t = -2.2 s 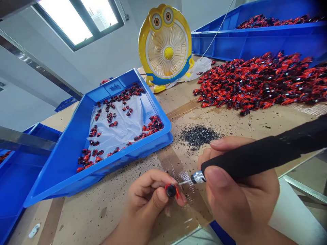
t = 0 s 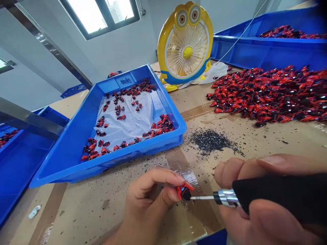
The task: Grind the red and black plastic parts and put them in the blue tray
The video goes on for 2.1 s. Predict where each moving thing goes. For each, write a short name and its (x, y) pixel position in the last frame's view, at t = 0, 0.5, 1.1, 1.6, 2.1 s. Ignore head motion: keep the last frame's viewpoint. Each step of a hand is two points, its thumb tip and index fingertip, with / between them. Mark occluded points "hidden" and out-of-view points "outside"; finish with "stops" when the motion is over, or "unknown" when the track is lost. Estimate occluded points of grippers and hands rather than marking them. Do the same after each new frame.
black handheld rotary grinder: (278, 183) (273, 195) hidden (317, 177) (299, 179)
red and black plastic part: (185, 192) (187, 189) (181, 183) (183, 184) (188, 185)
left hand: (181, 189)/(184, 186) (186, 187)/(191, 183) (183, 182)/(185, 179) (183, 180)/(185, 177) (191, 185)/(190, 180)

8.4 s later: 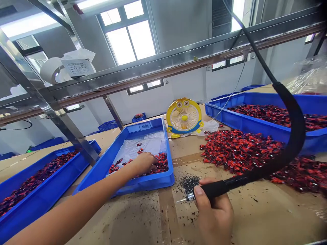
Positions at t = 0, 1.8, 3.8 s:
black handheld rotary grinder: (217, 189) (185, 209) (177, 212)
left hand: (160, 166)/(161, 160) (165, 231)/(168, 216) (163, 233)/(171, 219)
right hand: (196, 182)/(201, 184) (180, 213)/(183, 200) (172, 217)/(173, 211)

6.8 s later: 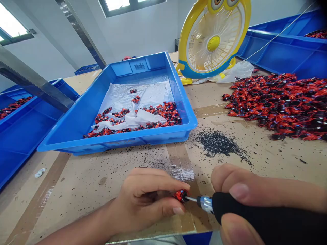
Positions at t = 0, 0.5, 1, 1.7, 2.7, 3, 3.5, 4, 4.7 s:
black handheld rotary grinder: hidden (261, 219) (262, 219) hidden (296, 205) (295, 207) (285, 215) (284, 233) (292, 226)
red and black plastic part: (181, 196) (181, 196) (180, 196) (182, 196) (179, 191) (181, 192) (183, 195) (182, 189) (182, 191)
left hand: (190, 211)/(195, 191) (192, 213)/(195, 193) (190, 212)/(195, 192) (193, 218)/(198, 193) (181, 193)/(191, 187) (184, 196)/(194, 190) (189, 203)/(198, 194) (186, 194)/(192, 187) (184, 196)/(195, 189)

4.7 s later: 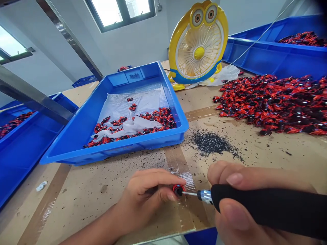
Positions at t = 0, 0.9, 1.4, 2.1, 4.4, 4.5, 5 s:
black handheld rotary grinder: (261, 206) (260, 207) (257, 206) (240, 186) (278, 180) (312, 195) hidden
red and black plastic part: (178, 190) (180, 190) (179, 188) (180, 186) (145, 187) (159, 207) outside
left hand: (181, 195)/(190, 187) (182, 192)/(189, 187) (181, 191)/(188, 185) (184, 195)/(186, 185) (151, 191)/(149, 174) (156, 210)/(165, 189) outside/(219, 221)
right hand: (211, 194)/(228, 182) (189, 197)/(217, 167) (210, 198)/(227, 185) (195, 177)/(205, 169) (240, 175)/(241, 165) (268, 191)/(254, 167) unknown

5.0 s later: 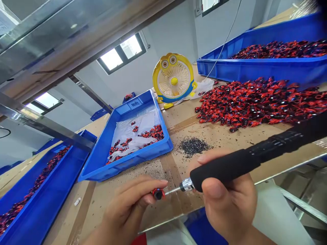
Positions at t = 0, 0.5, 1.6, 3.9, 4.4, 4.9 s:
black handheld rotary grinder: (225, 169) (212, 189) (210, 162) hidden hidden hidden
red and black plastic part: (158, 194) (164, 194) (168, 177) hidden hidden hidden
left hand: (158, 196)/(170, 186) (158, 196)/(172, 185) (164, 178)/(177, 176) (133, 137)/(132, 133) (136, 141)/(134, 138) (133, 136)/(133, 137)
right hand: (201, 182)/(202, 164) (178, 201)/(188, 181) (183, 168)/(191, 168) unknown

